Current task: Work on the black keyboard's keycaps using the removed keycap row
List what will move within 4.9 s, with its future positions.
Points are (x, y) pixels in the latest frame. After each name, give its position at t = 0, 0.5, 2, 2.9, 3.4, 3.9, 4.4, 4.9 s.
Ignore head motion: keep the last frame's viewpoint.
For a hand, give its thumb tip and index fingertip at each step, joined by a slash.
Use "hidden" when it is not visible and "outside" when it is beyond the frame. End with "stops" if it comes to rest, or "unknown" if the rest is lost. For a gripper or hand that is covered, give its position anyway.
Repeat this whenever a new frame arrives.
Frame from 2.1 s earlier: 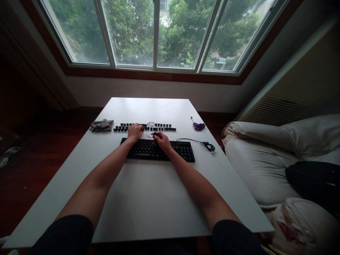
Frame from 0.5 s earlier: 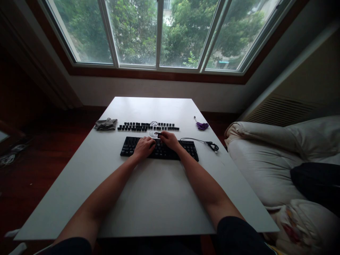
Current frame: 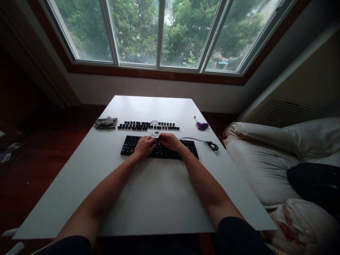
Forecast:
black keycap: hidden (161, 137) (158, 137) (150, 126) stops
left hand: (156, 145)/(156, 143) (155, 143)/(155, 140) (156, 144)/(159, 141) (150, 129)/(151, 127) (150, 130)/(151, 128) (154, 133)/(155, 133) (155, 139)/(155, 138) (151, 139)/(151, 138)
right hand: (160, 142)/(159, 141) (163, 133)/(165, 133) (159, 135)/(160, 136) (159, 136)/(159, 136) (159, 136)/(159, 135) (159, 135)/(160, 135) (160, 134)/(161, 135) (158, 139)/(158, 139)

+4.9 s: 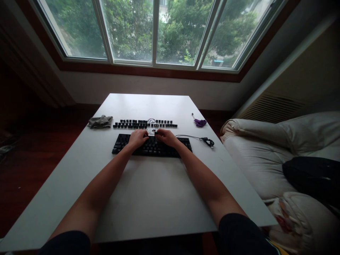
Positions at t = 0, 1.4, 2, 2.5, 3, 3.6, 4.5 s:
black keycap: hidden (157, 134) (155, 133) (154, 132) (155, 133) (150, 130) (150, 125)
left hand: (148, 137)/(148, 136) (153, 138)/(156, 136) (154, 136)/(157, 135) (154, 137)/(157, 130) (154, 138)/(158, 136) (150, 132)/(152, 130) (150, 127)/(151, 126)
right hand: (155, 137)/(156, 137) (158, 131)/(159, 132) (160, 129)/(161, 131) (159, 129)/(162, 131) stops

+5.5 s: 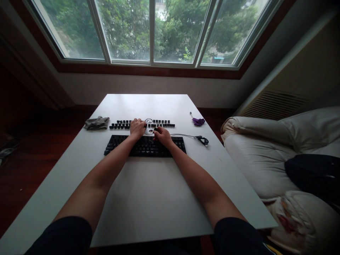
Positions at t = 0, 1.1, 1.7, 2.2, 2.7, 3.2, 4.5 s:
left hand: (145, 128)/(146, 126) (148, 138)/(148, 137) (148, 139)/(148, 137) (147, 139)/(148, 137) (147, 139)/(147, 137) (149, 138)/(151, 135) (152, 140)/(153, 134)
right hand: (154, 132)/(156, 133) (154, 130)/(155, 130) (151, 139)/(151, 139) (152, 138)/(152, 138) (157, 129)/(157, 132) (154, 132)/(154, 132) (156, 128)/(157, 132)

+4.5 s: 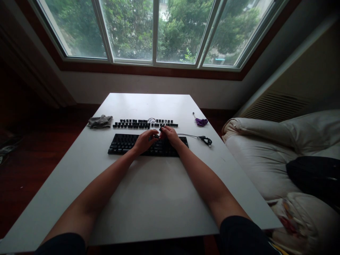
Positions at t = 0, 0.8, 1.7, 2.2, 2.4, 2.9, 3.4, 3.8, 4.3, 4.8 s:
black keycap: (159, 135) (153, 132) (154, 131) (153, 131) (152, 131) (142, 129) (150, 124) stops
left hand: (157, 140)/(158, 133) (154, 134)/(152, 130) (154, 134)/(153, 131) (152, 135)/(153, 132) (151, 134)/(152, 131) (143, 131)/(144, 128) (151, 125)/(153, 123) (153, 127)/(154, 125) stops
right hand: (162, 128)/(162, 131) (164, 125)/(164, 128) (157, 132)/(155, 132) (156, 132)/(155, 133) stops

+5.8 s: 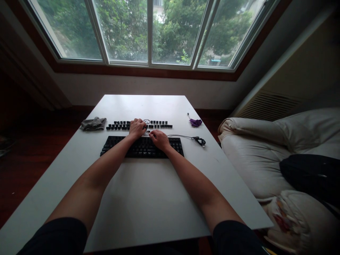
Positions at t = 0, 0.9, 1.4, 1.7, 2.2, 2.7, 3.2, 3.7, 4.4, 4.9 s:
small keycap puller: (150, 134) (151, 133) (153, 135) (152, 136) (156, 139) (159, 132) (159, 132) (157, 131) (158, 132) (159, 135)
left hand: (146, 129)/(146, 128) (141, 135)/(143, 134) (149, 148)/(150, 144) (150, 151)/(150, 144) (150, 156)/(150, 146) (151, 154)/(151, 145) (152, 154)/(153, 146) stops
right hand: (150, 134)/(150, 135) (151, 133)/(150, 134) (154, 135)/(152, 134) (154, 137)/(153, 138) (157, 140)/(155, 140) (158, 132)/(157, 131) (161, 128)/(158, 127) (155, 130)/(155, 129) (158, 131)/(160, 126) (160, 134)/(159, 133)

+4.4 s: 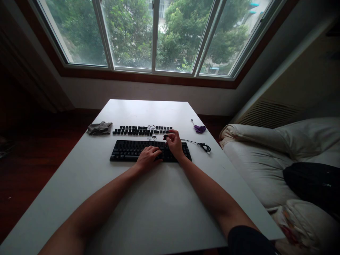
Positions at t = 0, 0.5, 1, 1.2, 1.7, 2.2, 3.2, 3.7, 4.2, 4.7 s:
small keycap puller: (166, 139) (167, 141) (167, 141) (168, 141) (167, 142) (164, 142) (168, 145) (163, 145) stops
black keycap: hidden hidden hidden hidden hidden hidden (166, 147) (159, 145) stops
left hand: (162, 160)/(163, 153) (162, 160)/(163, 153) (162, 160)/(163, 153) (162, 160)/(163, 153) (162, 160)/(163, 153) (162, 160)/(163, 153) (162, 160)/(162, 153) (156, 146)/(156, 144) stops
right hand: (167, 137)/(169, 132) (168, 140)/(167, 139) (168, 139)/(166, 139) (168, 139)/(167, 138) (168, 138)/(166, 137) (164, 140)/(164, 138) (170, 139)/(169, 138) (164, 144)/(164, 143) (165, 140)/(165, 141) (164, 140)/(164, 141)

